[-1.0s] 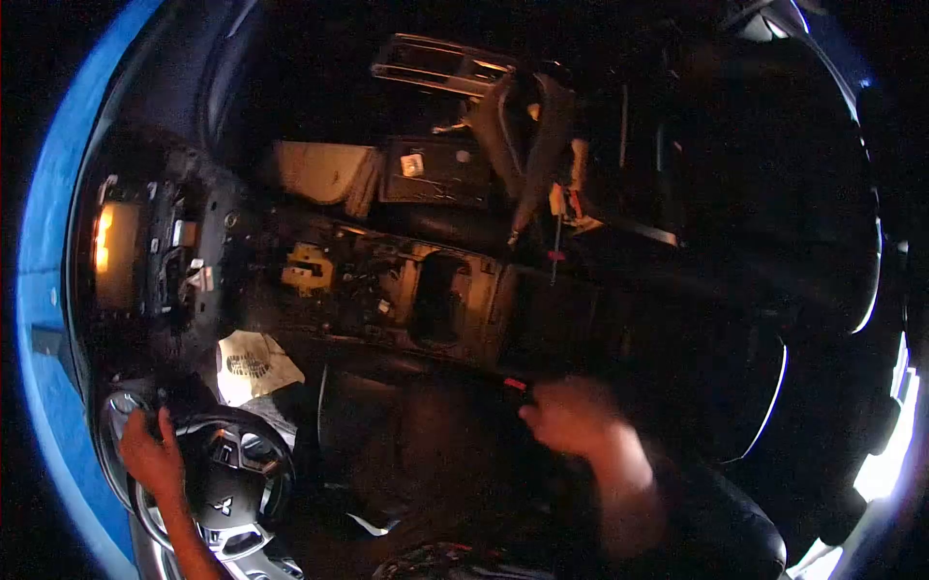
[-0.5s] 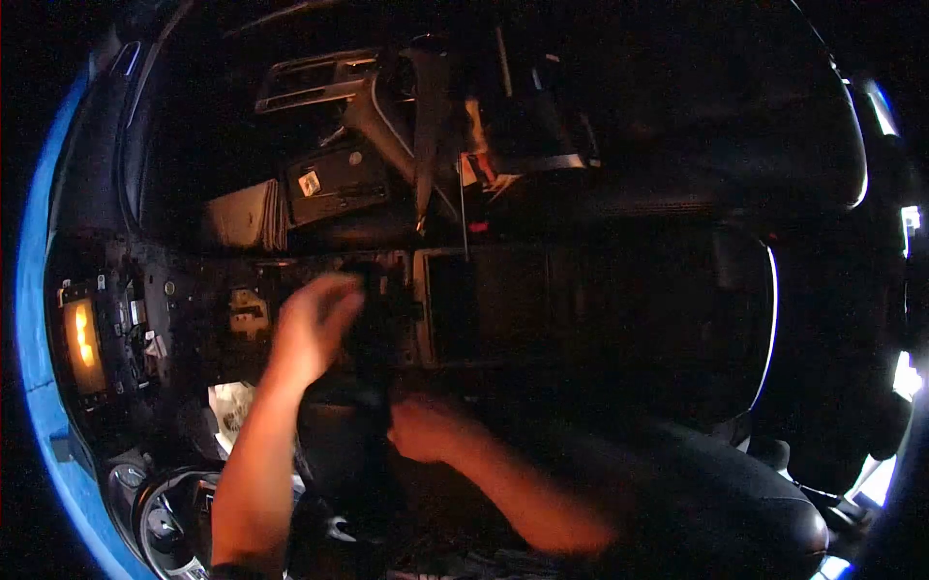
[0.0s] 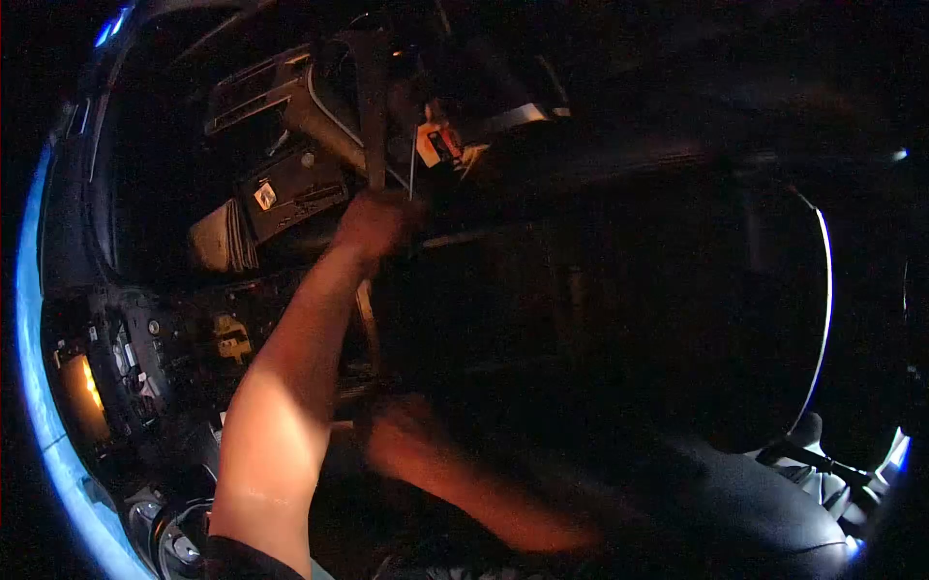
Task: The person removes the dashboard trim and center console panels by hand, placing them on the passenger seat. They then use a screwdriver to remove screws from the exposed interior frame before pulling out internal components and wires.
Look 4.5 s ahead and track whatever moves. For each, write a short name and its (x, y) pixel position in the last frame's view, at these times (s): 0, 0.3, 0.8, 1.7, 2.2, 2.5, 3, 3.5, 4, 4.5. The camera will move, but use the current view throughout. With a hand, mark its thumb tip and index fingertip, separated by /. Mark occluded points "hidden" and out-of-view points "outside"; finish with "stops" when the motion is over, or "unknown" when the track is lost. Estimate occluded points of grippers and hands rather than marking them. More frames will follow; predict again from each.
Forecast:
long screwdriver with blue and black handle: (414, 152) (339, 200) (536, 359) (514, 256) (516, 260) (511, 260) (504, 262) (517, 254) (514, 255) hidden
left hand: (419, 207)/(413, 218) (336, 326)/(345, 323) (450, 357)/(455, 333) (520, 271)/(513, 260) (517, 261)/(503, 241) (502, 257)/(499, 239) (495, 260)/(493, 244) (513, 264)/(512, 250) (514, 266)/(509, 259) (498, 261)/(504, 253)
right hand: (352, 436)/(359, 428) (249, 420)/(278, 409) (616, 466)/(594, 378) (524, 309)/(533, 299) (521, 299)/(529, 287) (513, 299)/(521, 287) (508, 293)/(523, 291) (504, 294)/(509, 276) (502, 279)/(503, 263) (469, 306)/(470, 286)

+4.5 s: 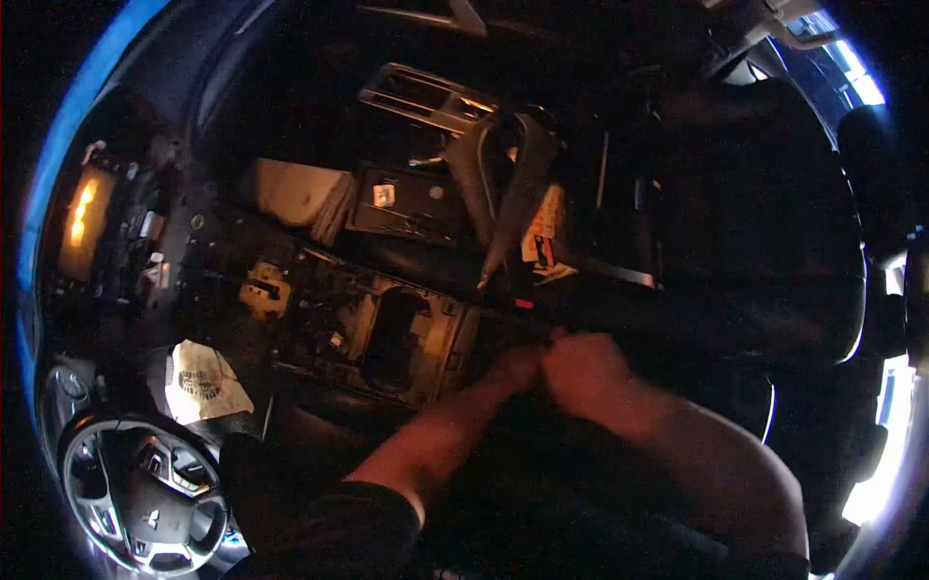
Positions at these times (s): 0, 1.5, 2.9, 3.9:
left hand: (547, 356)/(549, 352) (198, 488)/(187, 479) unknown
right hand: (562, 379)/(561, 366) (599, 289)/(574, 230) (572, 528)/(557, 524) (547, 513)/(587, 493)

